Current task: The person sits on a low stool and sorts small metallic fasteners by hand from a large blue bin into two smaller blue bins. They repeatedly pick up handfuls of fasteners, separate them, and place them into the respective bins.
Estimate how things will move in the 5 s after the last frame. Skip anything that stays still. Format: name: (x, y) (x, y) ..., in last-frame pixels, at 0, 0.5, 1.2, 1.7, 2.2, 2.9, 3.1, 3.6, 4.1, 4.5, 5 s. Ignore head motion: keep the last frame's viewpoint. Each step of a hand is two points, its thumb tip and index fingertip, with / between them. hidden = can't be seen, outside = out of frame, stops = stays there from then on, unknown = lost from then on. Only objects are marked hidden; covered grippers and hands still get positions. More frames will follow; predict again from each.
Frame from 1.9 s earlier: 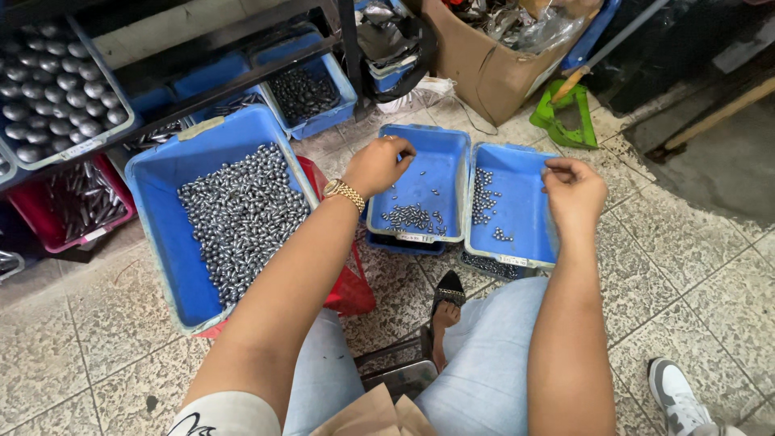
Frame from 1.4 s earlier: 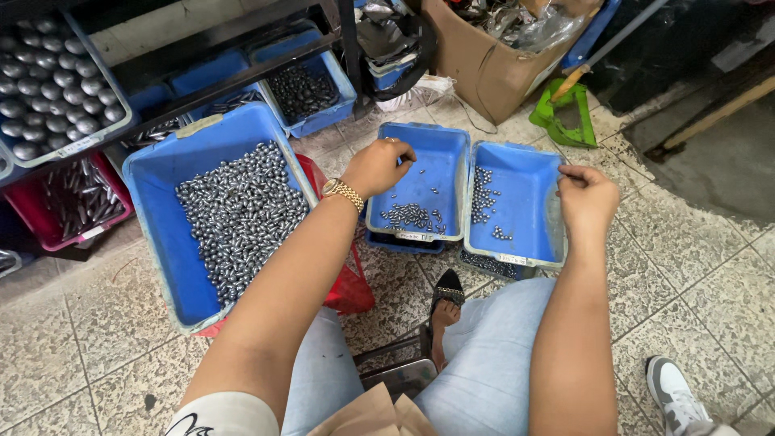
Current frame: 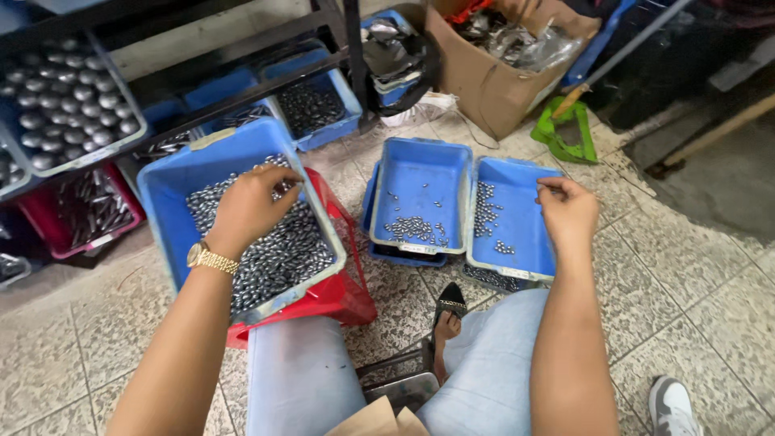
small silver metal bead: hidden hidden hidden hidden hidden hidden (279, 191) (300, 186) (281, 196) (353, 177) (435, 176)
left hand: (298, 192)/(298, 184) (293, 255)/(291, 243) (279, 226)/(286, 213) (279, 227)/(290, 221) (274, 226)/(282, 222) (265, 214)/(268, 208) (273, 217)/(276, 211) (294, 236)/(292, 226) (298, 233)/(289, 222) (293, 211)/(290, 203) (321, 188)/(325, 174)
right hand: (542, 189)/(540, 182) (315, 230)/(302, 225) (285, 229)/(291, 230) (291, 233)/(295, 235) (290, 240)/(290, 241) (270, 213)/(257, 211) (278, 190)/(275, 185) (295, 182)/(295, 176) (281, 194)/(272, 182) (349, 185)/(349, 167) (433, 176)/(432, 170)

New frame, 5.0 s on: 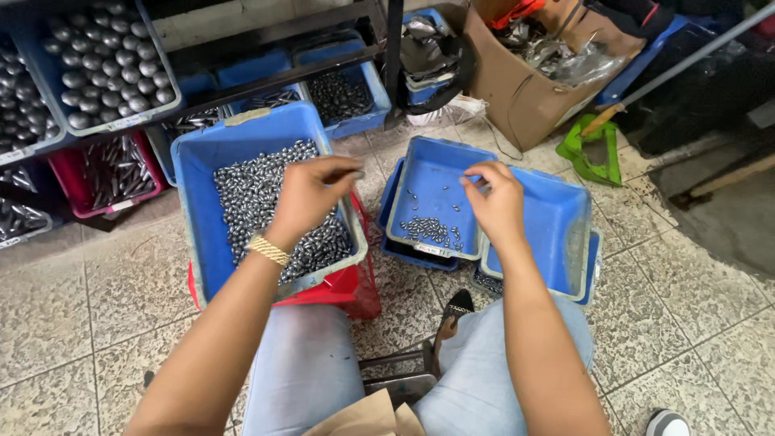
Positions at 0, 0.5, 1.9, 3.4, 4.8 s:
small silver metal bead: (467, 179) (451, 194) hidden hidden hidden
left hand: (356, 178)/(363, 164) (449, 196)/(453, 182) (376, 199)/(381, 194) (313, 234)/(318, 227) (294, 206)/(290, 199)
right hand: (466, 180)/(465, 173) (452, 200)/(449, 188) (605, 218)/(611, 210) (376, 233)/(368, 230) (309, 201)/(314, 201)

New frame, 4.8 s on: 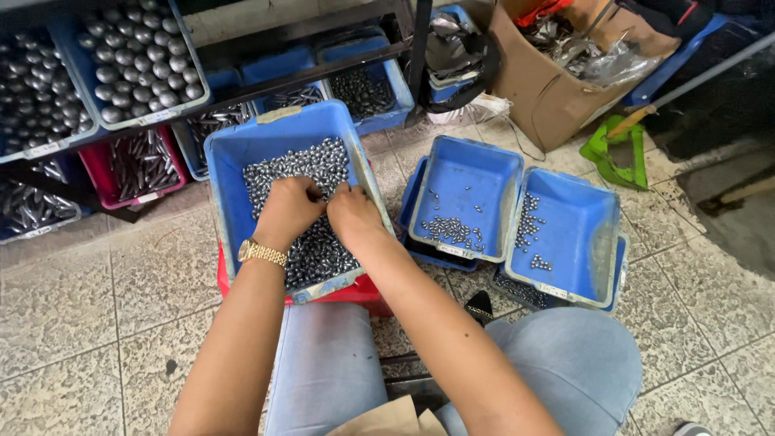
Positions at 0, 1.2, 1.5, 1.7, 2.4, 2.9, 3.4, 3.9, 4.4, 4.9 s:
small silver metal bead: hidden (326, 171) (353, 186) (407, 191) (511, 179) (531, 182) (547, 187) hidden hidden hidden
left hand: (324, 203)/(320, 196) (329, 175)/(325, 168) (355, 187)/(350, 173) (404, 195)/(405, 177) (500, 188)/(506, 177) (492, 184)/(496, 175) stops
right hand: (337, 199)/(342, 199) (333, 177)/(332, 168) (360, 190)/(361, 181) (415, 193)/(414, 189) (518, 184)/(518, 176) (533, 187)/(536, 180) (550, 192)/(551, 185) (599, 195)/(596, 184) (628, 216)/(624, 207) (627, 222)/(621, 213)

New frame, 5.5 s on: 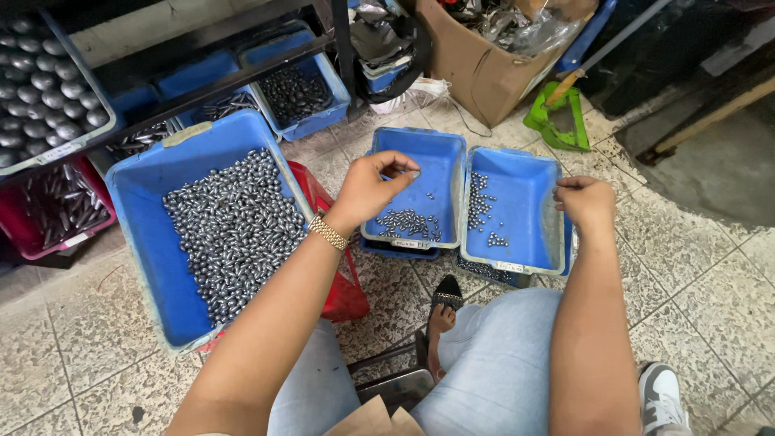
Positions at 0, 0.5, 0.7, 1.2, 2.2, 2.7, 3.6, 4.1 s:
left hand: (413, 176)/(415, 167) (304, 202)/(304, 191) (266, 239)/(266, 234) (260, 241)/(261, 233) (256, 254)/(258, 248) (257, 262)/(260, 253) (249, 225)/(250, 216) (244, 239)/(245, 230)
right hand: (559, 193)/(557, 182) (456, 178)/(445, 169) (326, 229)/(316, 224) (266, 228)/(269, 226) (275, 248)/(275, 250) (283, 255)/(278, 255) (256, 220)/(248, 219) (273, 232)/(256, 235)

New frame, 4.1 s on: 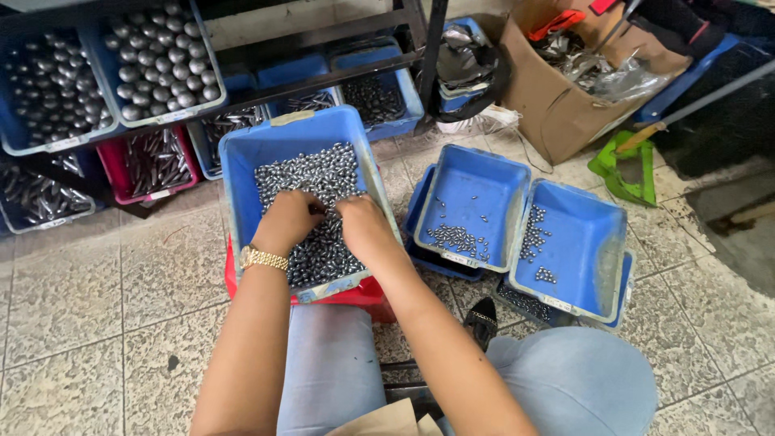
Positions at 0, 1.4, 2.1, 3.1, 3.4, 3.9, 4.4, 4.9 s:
left hand: (322, 217)/(324, 210) (331, 232)/(330, 227) (336, 205)/(345, 197) (343, 203)/(346, 195) (344, 203)/(343, 194) (340, 196)/(345, 188) (348, 189)/(347, 180) (349, 194)/(351, 181)
right hand: (351, 216)/(334, 216) (358, 230)/(353, 233) (355, 230)/(356, 230) (354, 231)/(354, 232) (354, 232)/(353, 231) (354, 229)/(350, 227) (350, 202)/(343, 196) (427, 188)/(427, 173)

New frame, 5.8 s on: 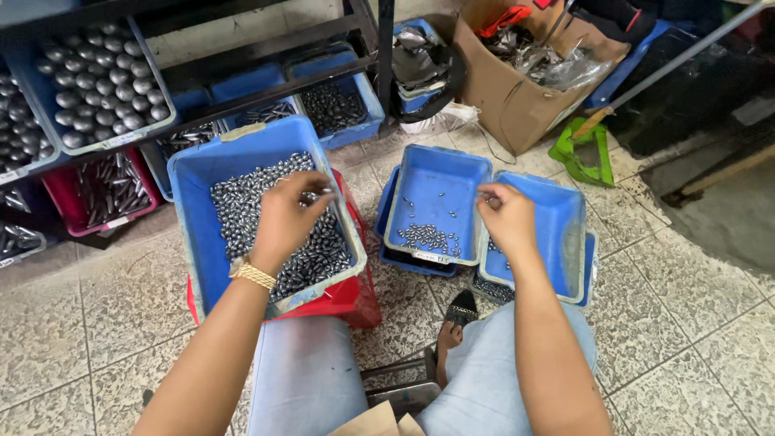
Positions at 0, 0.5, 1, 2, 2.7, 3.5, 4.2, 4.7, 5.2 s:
small silver metal bead: hidden hidden hidden hidden hidden hidden hidden (297, 191) (447, 185)
left hand: (330, 198)/(330, 182) (476, 205)/(487, 173) (438, 197)/(445, 183) (366, 204)/(373, 187) (322, 236)/(324, 224) (325, 235)/(326, 221) (329, 227)/(329, 215) (317, 184)/(317, 177) (446, 191)/(449, 183)
right hand: (482, 202)/(479, 191) (478, 198)/(481, 183) (565, 220)/(565, 209) (516, 210)/(512, 200) (427, 239)/(420, 235) (428, 242)/(422, 236) (428, 244)/(421, 237) (433, 229)/(427, 223) (443, 205)/(450, 184)

